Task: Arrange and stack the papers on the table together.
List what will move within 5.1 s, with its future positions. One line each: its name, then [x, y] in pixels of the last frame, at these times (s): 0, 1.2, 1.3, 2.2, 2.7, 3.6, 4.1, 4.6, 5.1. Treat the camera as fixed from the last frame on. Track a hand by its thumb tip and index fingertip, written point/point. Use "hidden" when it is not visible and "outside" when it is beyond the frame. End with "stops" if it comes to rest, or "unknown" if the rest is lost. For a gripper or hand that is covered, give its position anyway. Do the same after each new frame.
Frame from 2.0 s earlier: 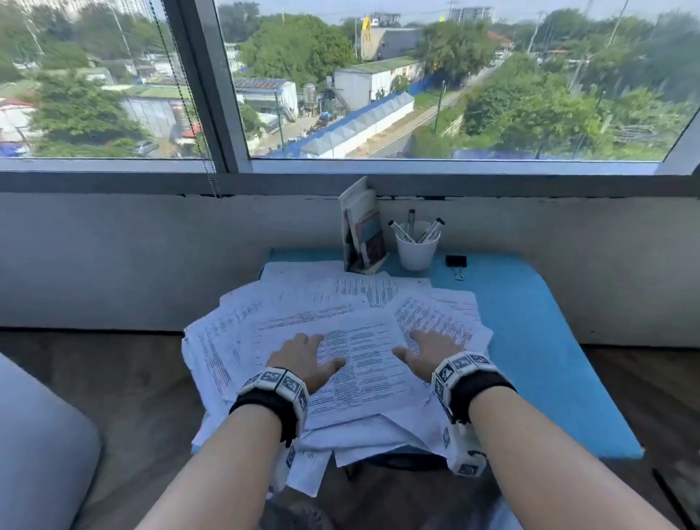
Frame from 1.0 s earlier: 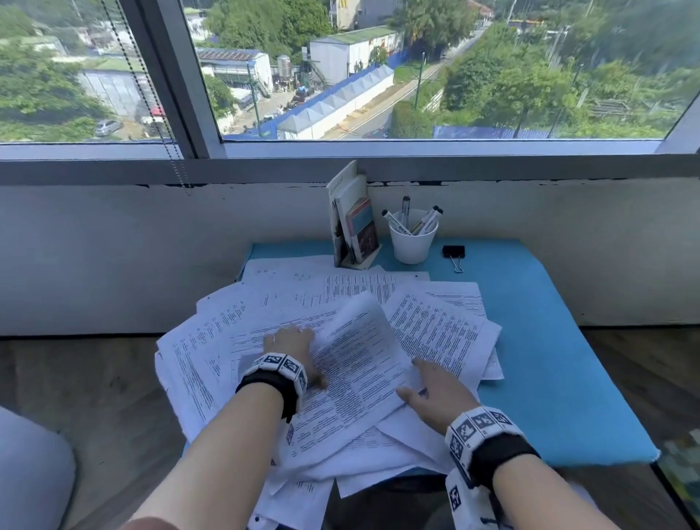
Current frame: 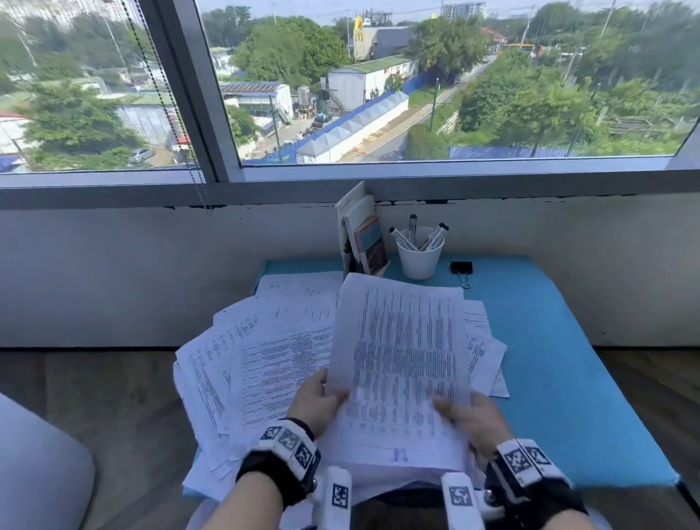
printed sheet with blue mark: [399, 369] [440, 277] [455, 284] hidden hidden hidden hidden hidden hidden
printed table sheet: [279, 377] [417, 362] [424, 364] [432, 403] [434, 407] [436, 407] hidden hidden hidden
printed table sheet: hidden [285, 399] [285, 399] [288, 394] [290, 398] [231, 338] [430, 420] [483, 402] [673, 353]
printed table sheet: [481, 358] hidden hidden hidden hidden hidden hidden [403, 351] [426, 384]
left hand: [347, 385]/[344, 374] [454, 356]/[462, 361] [446, 370]/[446, 366] [276, 428]/[215, 405] [238, 426]/[223, 404] [171, 376]/[166, 373] [359, 369]/[366, 366] [384, 392]/[348, 366] [359, 383]/[351, 377]
right hand: [421, 395]/[434, 398] [432, 377]/[435, 358] [451, 384]/[454, 370] [478, 413]/[479, 420] [481, 419]/[478, 427] [485, 421]/[482, 424] [504, 388]/[486, 401] [523, 434]/[523, 439] [696, 411]/outside

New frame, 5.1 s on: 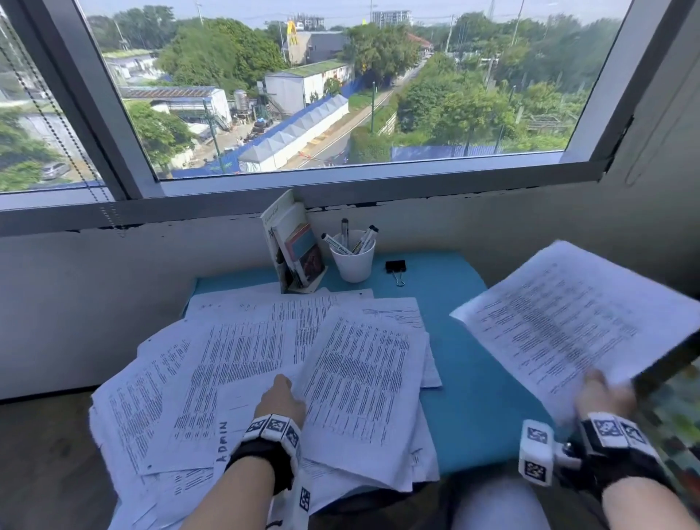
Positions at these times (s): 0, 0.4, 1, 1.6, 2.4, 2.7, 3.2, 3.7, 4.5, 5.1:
printed table sheet: [569, 326] [498, 367] [479, 369] [493, 378] hidden hidden hidden hidden hidden hidden
printed table sheet: [361, 388] [357, 382] [338, 355] [345, 327] [520, 358] [495, 364] [497, 376] stops
sheet marked ADMIN: [249, 413] [249, 413] [249, 413] [249, 413] [319, 424] [319, 426] [312, 432] [296, 368] [375, 386] [365, 472]
sheet marked HR: [224, 377] [224, 377] [224, 377] [224, 377] [224, 377] [224, 377] [224, 377] [224, 377] [227, 387] [359, 376]
left hand: [298, 397]/[290, 391] [286, 395]/[286, 397] [276, 383]/[278, 373] [287, 366]/[291, 362] [311, 404]/[273, 377] [288, 416]/[241, 388] [275, 426]/[212, 402] [245, 388]/[238, 400] [254, 406]/[247, 414] [380, 436]/[376, 426]
right hand: [589, 374]/[604, 387] [537, 359]/[539, 359] [529, 381]/[545, 351] [552, 327]/[555, 315] [570, 404]/[577, 404] [541, 405]/[549, 403] [471, 384]/[488, 366] [374, 397]/[379, 421] [396, 401]/[405, 407] [384, 391]/[386, 395]

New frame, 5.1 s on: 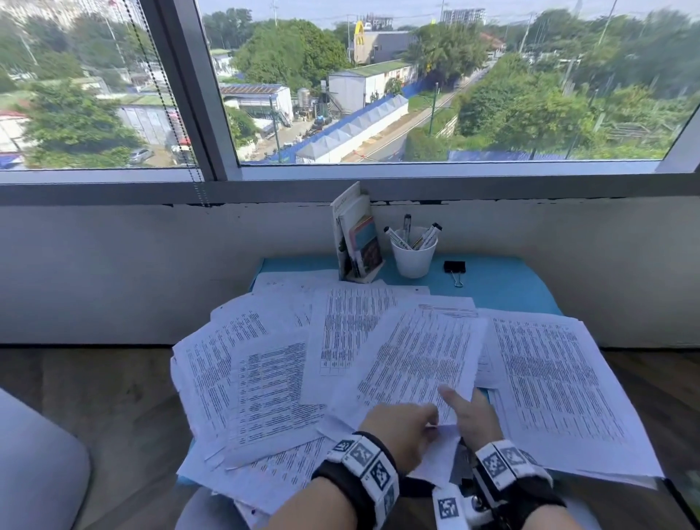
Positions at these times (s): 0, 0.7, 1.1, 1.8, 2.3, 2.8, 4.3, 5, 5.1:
sheet marked ADMIN: [421, 454] [396, 443] [394, 442] hidden hidden hidden hidden hidden hidden
sheet marked HR: [413, 366] [431, 371] [438, 373] hidden hidden hidden hidden hidden hidden
printed table sheet: [348, 333] [361, 324] [341, 287] [425, 389] [427, 386] [428, 386] hidden hidden hidden
printed table sheet: [271, 391] [271, 391] [271, 391] [301, 372] [297, 374] [313, 291] [441, 387] hidden hidden
printed table sheet: hidden hidden hidden hidden hidden [323, 373] [310, 347] [425, 370] [426, 372]
left hand: [433, 426]/[429, 416] [326, 371]/[312, 368] [296, 333]/[293, 326] [328, 428]/[315, 375] [307, 435]/[310, 414] [310, 336]/[311, 339] [295, 384]/[300, 373] [451, 411]/[438, 409] [445, 406]/[439, 392]
right hand: [438, 385]/[439, 390] [463, 408]/[466, 404] [463, 409]/[462, 403] [459, 409]/[467, 391] [466, 411]/[464, 398] [467, 409]/[472, 392] [482, 407]/[475, 396] [463, 393]/[464, 386] [459, 399]/[463, 394]

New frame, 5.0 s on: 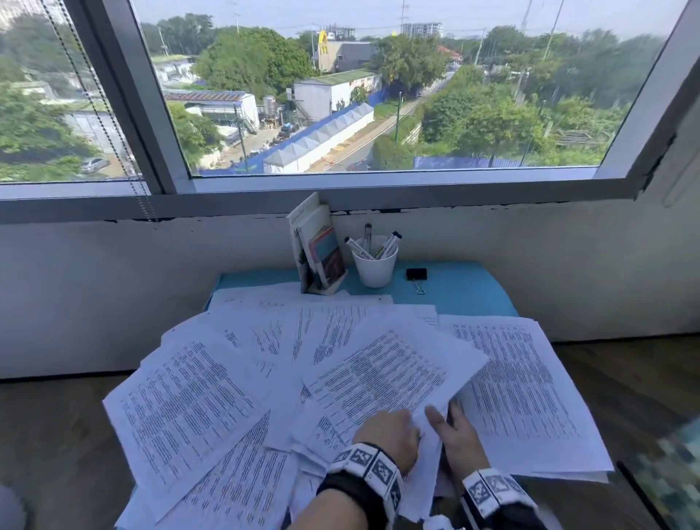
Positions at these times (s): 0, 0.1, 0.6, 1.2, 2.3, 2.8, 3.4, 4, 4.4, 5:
printed table sheet: [388, 382] [389, 384] [395, 389] [548, 409] [518, 411] stops
printed table sheet: hidden hidden [349, 369] [349, 369] [349, 369] [338, 394] [351, 369] [371, 346] [374, 345] hidden
printed table sheet: hidden hidden hidden hidden hidden hidden [307, 351] [314, 337] [316, 327] [364, 392]
left hand: [414, 424]/[403, 422] [408, 420]/[402, 405] [312, 428]/[301, 395] [324, 434]/[306, 402] [326, 433]/[310, 406] [316, 439]/[302, 404] [246, 437]/[239, 399] [293, 389]/[273, 373] [294, 376]/[287, 370] [298, 401]/[302, 392]
right hand: [426, 405]/[428, 397] [422, 411]/[426, 404] [430, 419]/[434, 401] [613, 424]/[601, 404] [567, 390]/[579, 367] [387, 396]/[417, 373] [421, 412]/[421, 407] [422, 410]/[418, 403] [420, 413]/[417, 406] [415, 409]/[408, 403]

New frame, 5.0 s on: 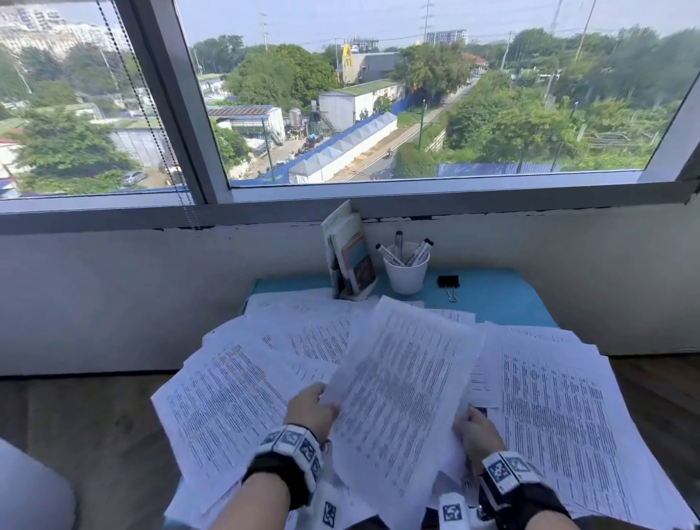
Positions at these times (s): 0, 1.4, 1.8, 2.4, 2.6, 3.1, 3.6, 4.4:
printed table sheet: [224, 413] [290, 349] [381, 383] [394, 392] [417, 358] [607, 413] [567, 414] [567, 414]
sheet marked TASK LIST: hidden [228, 402] [228, 402] [228, 402] [228, 402] [228, 402] [249, 396] [286, 413]
left hand: [334, 405]/[337, 396] [338, 383]/[342, 373] [396, 445]/[392, 445] [322, 428]/[320, 395] [319, 425]/[313, 392] [318, 418]/[317, 394] [308, 411]/[300, 387] [356, 482]/[364, 445]
right hand: [451, 418]/[443, 412] [442, 420]/[440, 416] [450, 385]/[447, 406] [446, 419]/[447, 405] [475, 395]/[473, 384] [666, 454]/[684, 457] [650, 445]/[675, 429] [362, 414]/[368, 400]

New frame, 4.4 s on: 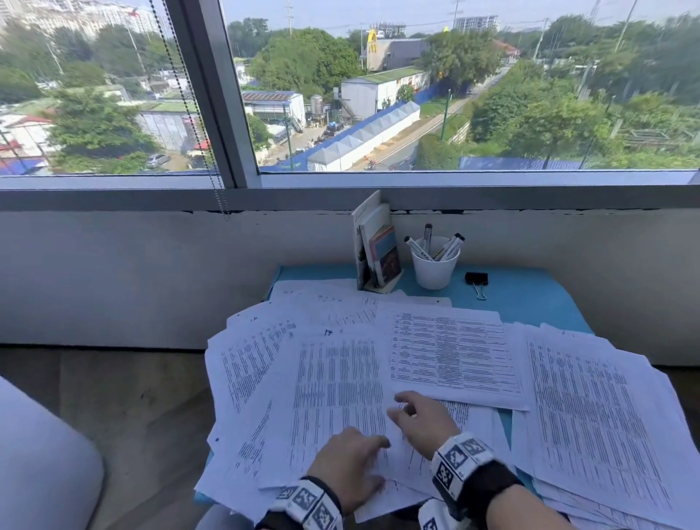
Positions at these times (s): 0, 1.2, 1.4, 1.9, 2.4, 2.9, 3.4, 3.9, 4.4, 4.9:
sheet marked TASK LIST: [334, 404] [412, 417] [412, 417] [421, 414] hidden hidden hidden hidden hidden hidden
printed table sheet: hidden [301, 417] [300, 418] [284, 336] [419, 407] [477, 424] [472, 421] [468, 417] [493, 413] hidden
printed table sheet: [454, 358] [454, 358] [454, 358] [454, 358] [454, 358] [454, 358] [557, 317] [511, 247] [457, 380] [539, 410]
left hand: [380, 473]/[389, 438] [289, 428]/[234, 403] [284, 429]/[245, 413] [238, 354]/[232, 355] [366, 400]/[361, 383] [402, 354]/[391, 346] [427, 330]/[411, 327] [381, 283]/[382, 283] [397, 451]/[382, 421] [373, 391]/[352, 377]
right hand: [389, 407]/[394, 393] [446, 423]/[446, 425] [445, 422]/[448, 424] [448, 427]/[442, 423] [446, 422]/[447, 423] [511, 463]/[508, 450] unknown

